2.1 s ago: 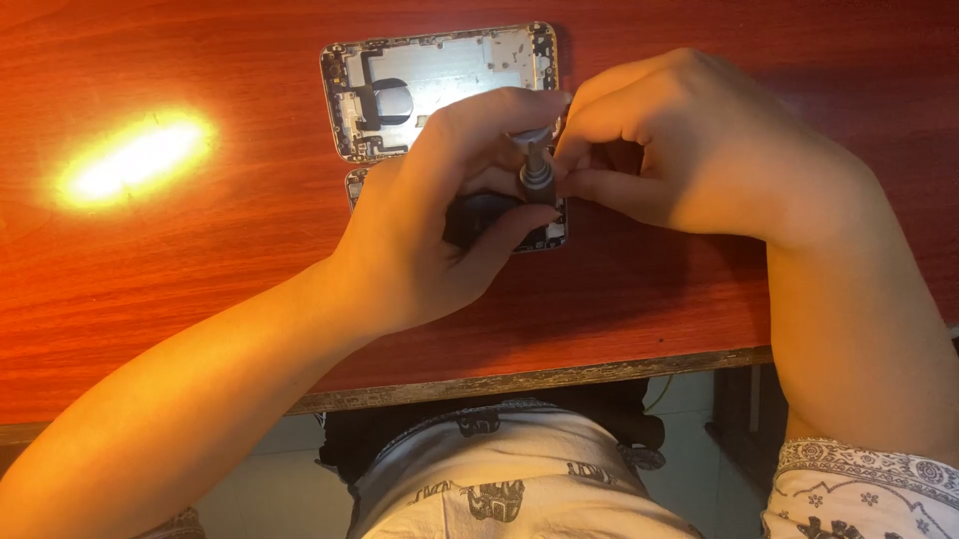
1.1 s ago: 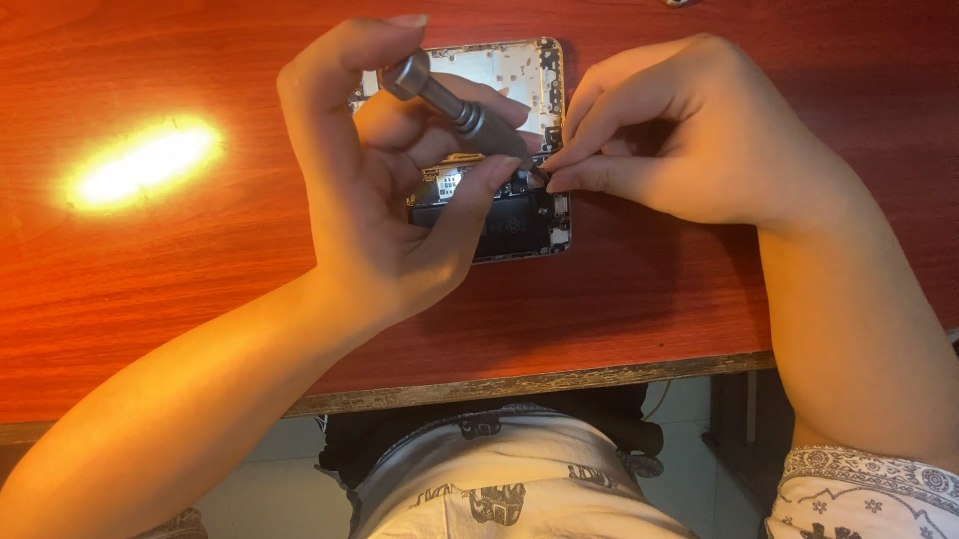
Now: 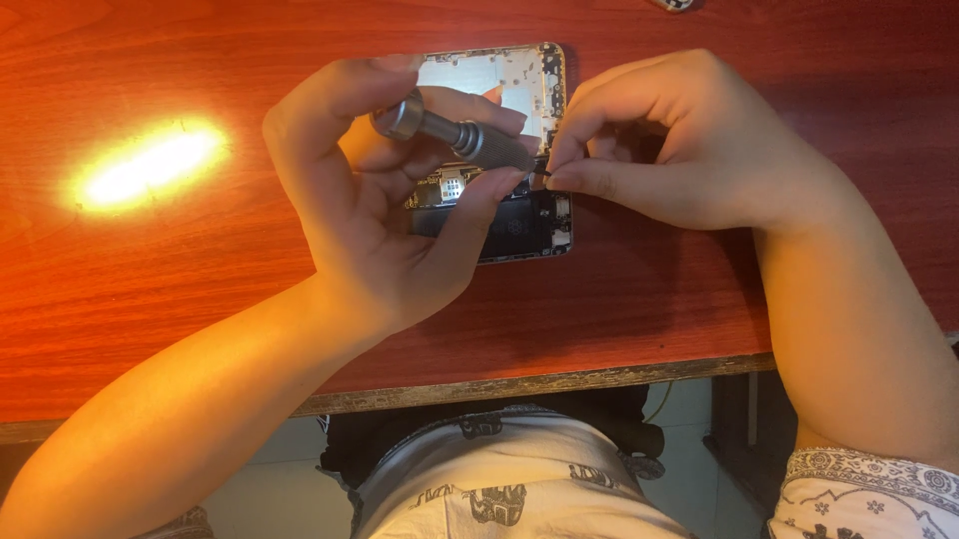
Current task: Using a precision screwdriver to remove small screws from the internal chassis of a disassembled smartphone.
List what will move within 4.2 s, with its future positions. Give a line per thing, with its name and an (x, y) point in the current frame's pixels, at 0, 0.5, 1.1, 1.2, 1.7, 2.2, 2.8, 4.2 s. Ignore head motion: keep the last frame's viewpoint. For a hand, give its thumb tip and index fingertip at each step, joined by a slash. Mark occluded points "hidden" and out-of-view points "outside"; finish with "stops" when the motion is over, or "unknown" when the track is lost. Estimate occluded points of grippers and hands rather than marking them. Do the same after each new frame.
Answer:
silver precision screwdriver: (469, 141) (472, 142) (515, 186) (549, 221) (563, 223) (575, 263) (572, 252) (568, 247)
left hand: (504, 167)/(399, 92) (509, 173)/(402, 94) (530, 209)/(529, 181) (548, 220)/(565, 174) (568, 236)/(591, 180) (588, 280)/(625, 285) (554, 233)/(632, 265) (569, 240)/(605, 208)
right hand: (548, 180)/(564, 184) (549, 175)/(562, 180) (550, 170)/(566, 165) (551, 169)/(575, 172) (587, 167)/(582, 175) (569, 189)/(585, 189) (595, 185)/(588, 189) (561, 193)/(580, 196)

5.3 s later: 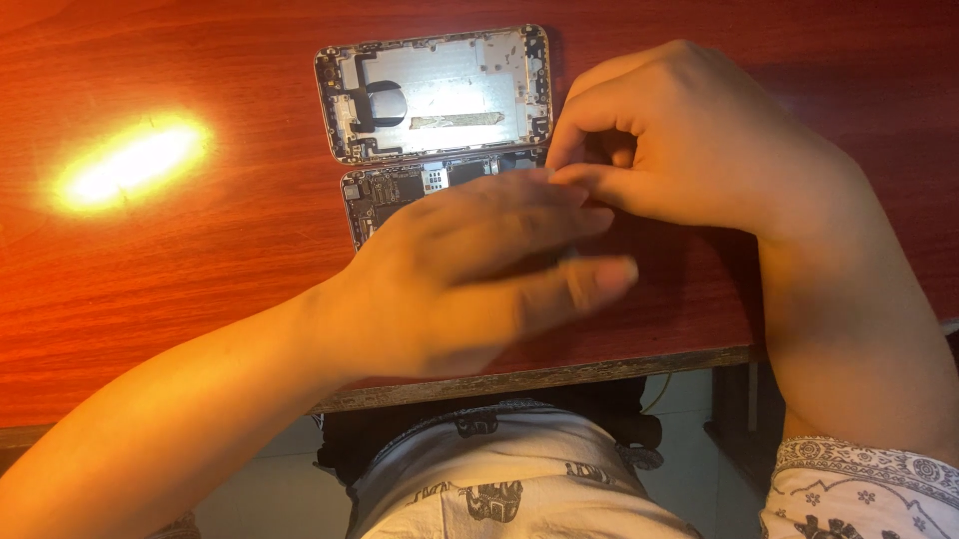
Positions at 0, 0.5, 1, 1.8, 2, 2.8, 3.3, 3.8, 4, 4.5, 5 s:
silver precision screwdriver: (566, 258) (566, 257) (525, 212) (444, 123) (448, 124) (523, 176) (530, 169) (532, 177) (533, 181) (536, 191) (499, 142)
left hand: (567, 277)/(619, 265) (557, 268)/(615, 274) (520, 227)/(596, 240) (475, 159)/(370, 42) (479, 160)/(369, 39) (522, 181)/(542, 127) (526, 178)/(553, 116) (473, 219)/(595, 224) (447, 217)/(580, 194) (512, 181)/(601, 193) (506, 164)/(487, 69)
right hand: (553, 181)/(573, 184) (551, 183)/(569, 189) (549, 185)/(567, 191) (532, 190)/(545, 176) (534, 195)/(549, 177) (544, 160)/(571, 157) (552, 173)/(581, 167) (561, 170)/(579, 176) (552, 176)/(581, 180) (537, 180)/(581, 175) (539, 192)/(562, 188)

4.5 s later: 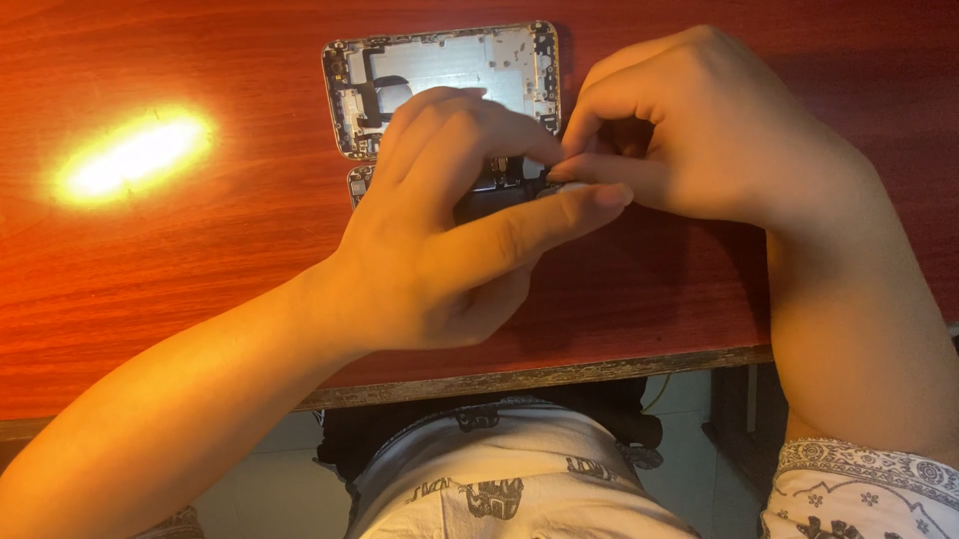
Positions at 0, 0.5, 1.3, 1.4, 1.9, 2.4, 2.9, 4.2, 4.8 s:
silver precision screwdriver: (545, 189) (509, 139) (538, 162) (538, 163) (536, 166) (526, 152) (510, 139) (552, 228) (566, 250)
left hand: (521, 178)/(612, 191) (514, 161)/(499, 64) (529, 177)/(555, 109) (528, 177)/(553, 109) (527, 179)/(551, 112) (529, 174)/(529, 92) (515, 163)/(479, 71) (554, 232)/(580, 189) (546, 263)/(617, 264)
right hand: (545, 178)/(588, 174) (547, 190)/(570, 186) (558, 171)/(580, 174) (558, 171)/(580, 174) (551, 174)/(576, 176) (550, 177)/(575, 180) (553, 196)/(562, 191) (555, 187)/(582, 178) (563, 179)/(584, 185)

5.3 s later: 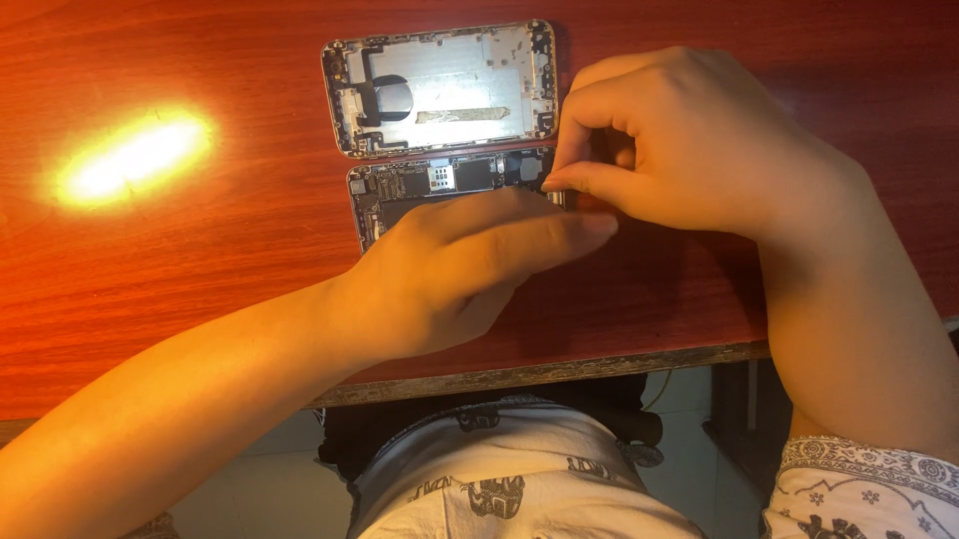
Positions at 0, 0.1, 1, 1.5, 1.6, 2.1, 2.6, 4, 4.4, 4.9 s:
silver precision screwdriver: (553, 236) (550, 234) (542, 204) (544, 203) (544, 204) (544, 202) (541, 200) (332, 0) outside outside
left hand: (537, 232)/(589, 224) (544, 235)/(573, 188) (544, 232)/(558, 151) (544, 232)/(564, 150) (547, 231)/(563, 150) (545, 230)/(564, 146) (537, 231)/(561, 145) (404, 58)/outside (364, 18)/outside (405, 41)/outside
right hand: (558, 182)/(582, 184) (575, 181)/(585, 184) (564, 170)/(603, 175) (570, 171)/(607, 170) (574, 168)/(607, 171) (573, 167)/(609, 169) (577, 174)/(600, 169) (514, 72)/(522, 74) (438, 103)/(460, 80) outside/(623, 25)

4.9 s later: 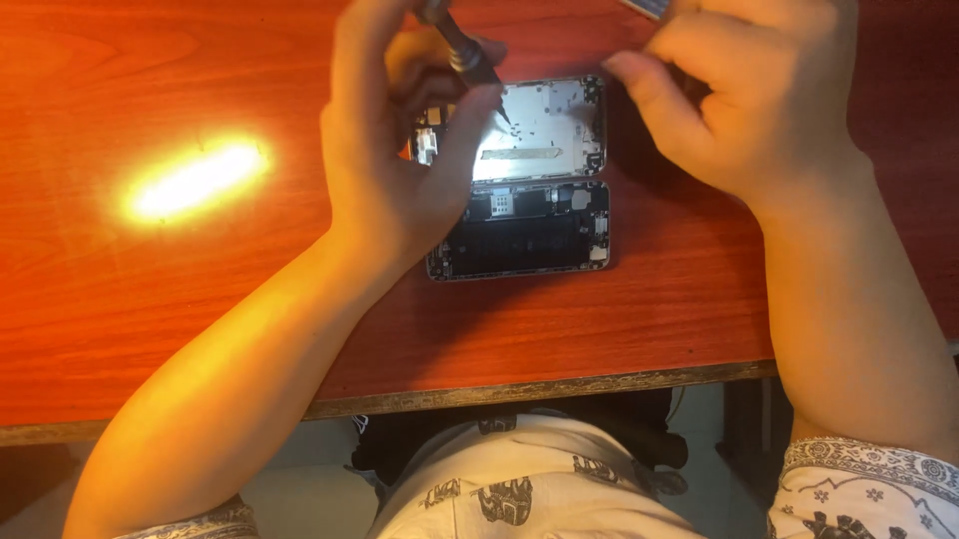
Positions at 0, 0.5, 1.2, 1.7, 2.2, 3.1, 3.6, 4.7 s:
silver precision screwdriver: (465, 54) (542, 93) (536, 110) (538, 114) (460, 61) (516, 102) (544, 131) (612, 184)
left hand: (487, 91)/outside (545, 136)/(548, 29) (554, 137)/(524, 42) (550, 135)/(533, 45) (498, 100)/(389, 19) (546, 141)/(474, 67) (567, 170)/(523, 72) (616, 209)/(634, 126)
right hand: (610, 43)/(671, 75) (604, 74)/(614, 87) (550, 157)/(563, 148) (548, 150)/(567, 140) (642, 64)/(651, 75) (554, 172)/(571, 169) (623, 145)/(658, 152) (633, 173)/(690, 188)

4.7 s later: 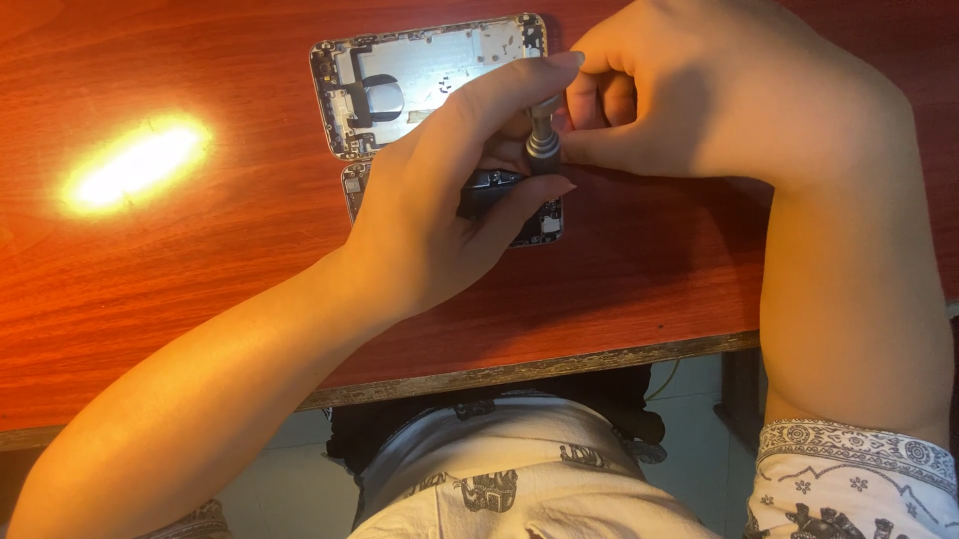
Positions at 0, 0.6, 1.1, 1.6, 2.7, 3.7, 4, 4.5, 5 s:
silver precision screwdriver: (542, 145) hidden hidden hidden hidden (410, 1) outside (394, 2) (399, 1)
left hand: (554, 175)/(554, 73) (600, 194)/(612, 251) (569, 184)/(612, 244) (585, 189)/(617, 230) (602, 207)/(642, 263) (436, 39)/outside (412, 35)/outside (427, 40)/outside (435, 38)/outside
right hand: (577, 133)/(639, 147) (616, 143)/(609, 152) (584, 139)/(626, 154) (584, 146)/(637, 151) (604, 144)/(607, 151) (521, 112)/(537, 92) (519, 111)/(538, 90) (490, 120)/(491, 85) (463, 112)/(479, 104)

